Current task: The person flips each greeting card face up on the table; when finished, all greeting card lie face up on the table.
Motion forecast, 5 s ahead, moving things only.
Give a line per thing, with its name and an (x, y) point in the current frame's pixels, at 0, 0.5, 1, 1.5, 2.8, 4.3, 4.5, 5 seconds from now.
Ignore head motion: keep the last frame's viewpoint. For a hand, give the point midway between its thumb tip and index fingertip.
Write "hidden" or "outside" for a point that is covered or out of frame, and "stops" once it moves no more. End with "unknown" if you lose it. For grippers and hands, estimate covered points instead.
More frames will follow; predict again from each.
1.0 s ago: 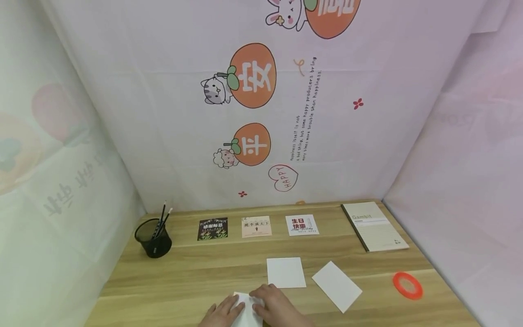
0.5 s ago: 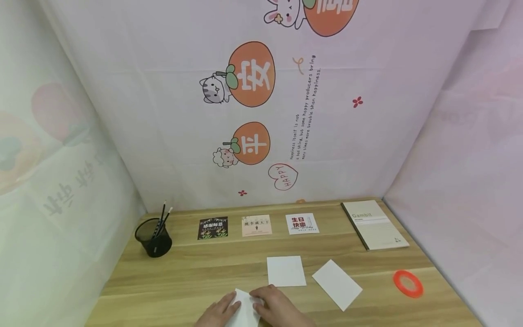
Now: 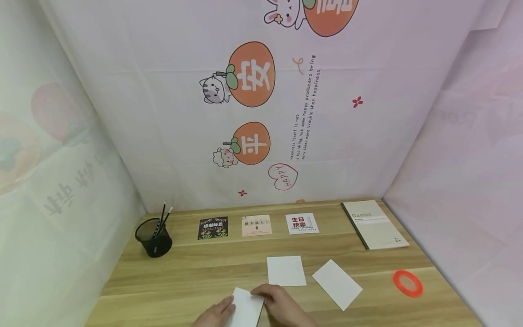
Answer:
white greeting card with red Chinese calligraphy: (244, 309) (242, 308) (240, 309) (238, 309) (239, 291) (218, 275) (217, 274) (216, 266)
left hand: (243, 321) (235, 319) (232, 320) (228, 321) (225, 296) (210, 292) (209, 288) (211, 276)
right hand: (262, 298) (267, 299) (267, 300) (263, 296) (265, 279) (241, 271) stops

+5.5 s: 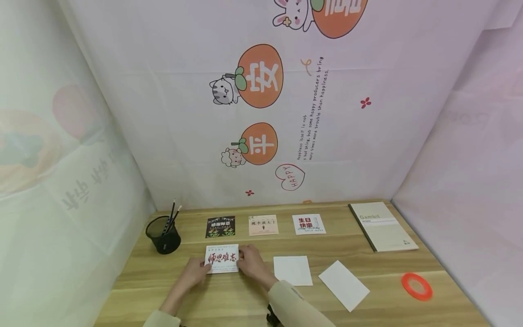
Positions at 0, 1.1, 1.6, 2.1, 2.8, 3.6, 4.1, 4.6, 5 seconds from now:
left hand: (216, 267) (212, 263) (239, 263) (269, 268) (282, 276) stops
right hand: (246, 262) (245, 257) (259, 258) (282, 259) (304, 266) (306, 263) stops

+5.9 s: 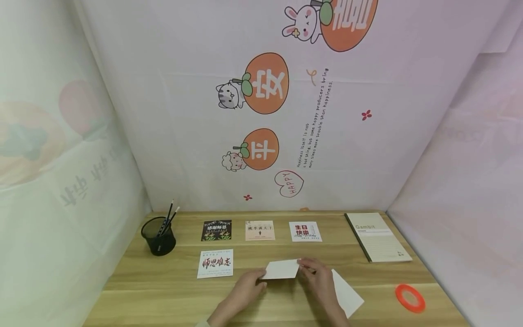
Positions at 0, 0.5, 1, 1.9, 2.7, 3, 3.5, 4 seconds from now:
white greeting card with colorful cake picture: (281, 269) (281, 265) (280, 261) (274, 254) (267, 261) stops
left hand: (271, 278) (269, 271) (268, 265) (263, 261) (260, 267) (260, 268) (260, 270) (260, 273)
right hand: (304, 266) (305, 265) (304, 265) (298, 258) (289, 265) (286, 264) stops

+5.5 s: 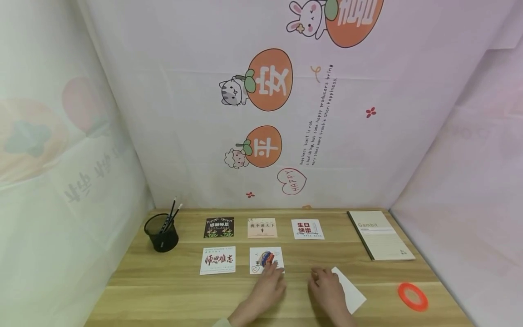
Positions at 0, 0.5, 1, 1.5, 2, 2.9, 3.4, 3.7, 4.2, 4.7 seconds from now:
white Happy Birthday greeting card: (346, 292) (341, 289) (344, 292) (342, 293) (337, 292) (336, 290) (336, 286) (335, 283) (333, 281) (331, 280)
left hand: (289, 278) (308, 283) (318, 286) (320, 290) (321, 291) (322, 290) (321, 290) (320, 290) stops
right hand: (317, 276) (349, 289) (360, 294) (357, 292) (351, 295) (354, 301) (355, 292) (359, 287) (358, 290) (353, 287)

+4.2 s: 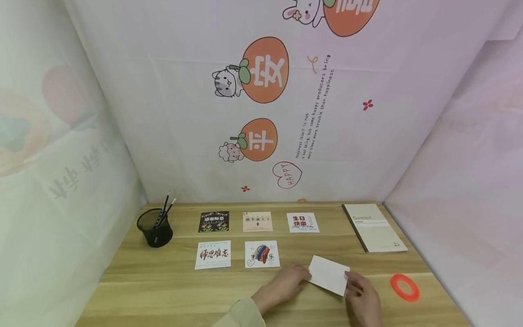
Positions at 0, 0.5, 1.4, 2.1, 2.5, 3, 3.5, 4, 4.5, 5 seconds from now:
white Happy Birthday greeting card: (328, 275) (326, 274) (324, 270) (324, 268) (324, 267) (323, 265) (322, 265) (321, 262) (319, 260) (315, 256)
left hand: (313, 283) (312, 283) (311, 276) (310, 263) stops
right hand: (352, 283) (348, 280) (348, 278) (350, 276) (350, 273) (348, 271) (347, 270) (346, 264) (344, 258) (338, 250)

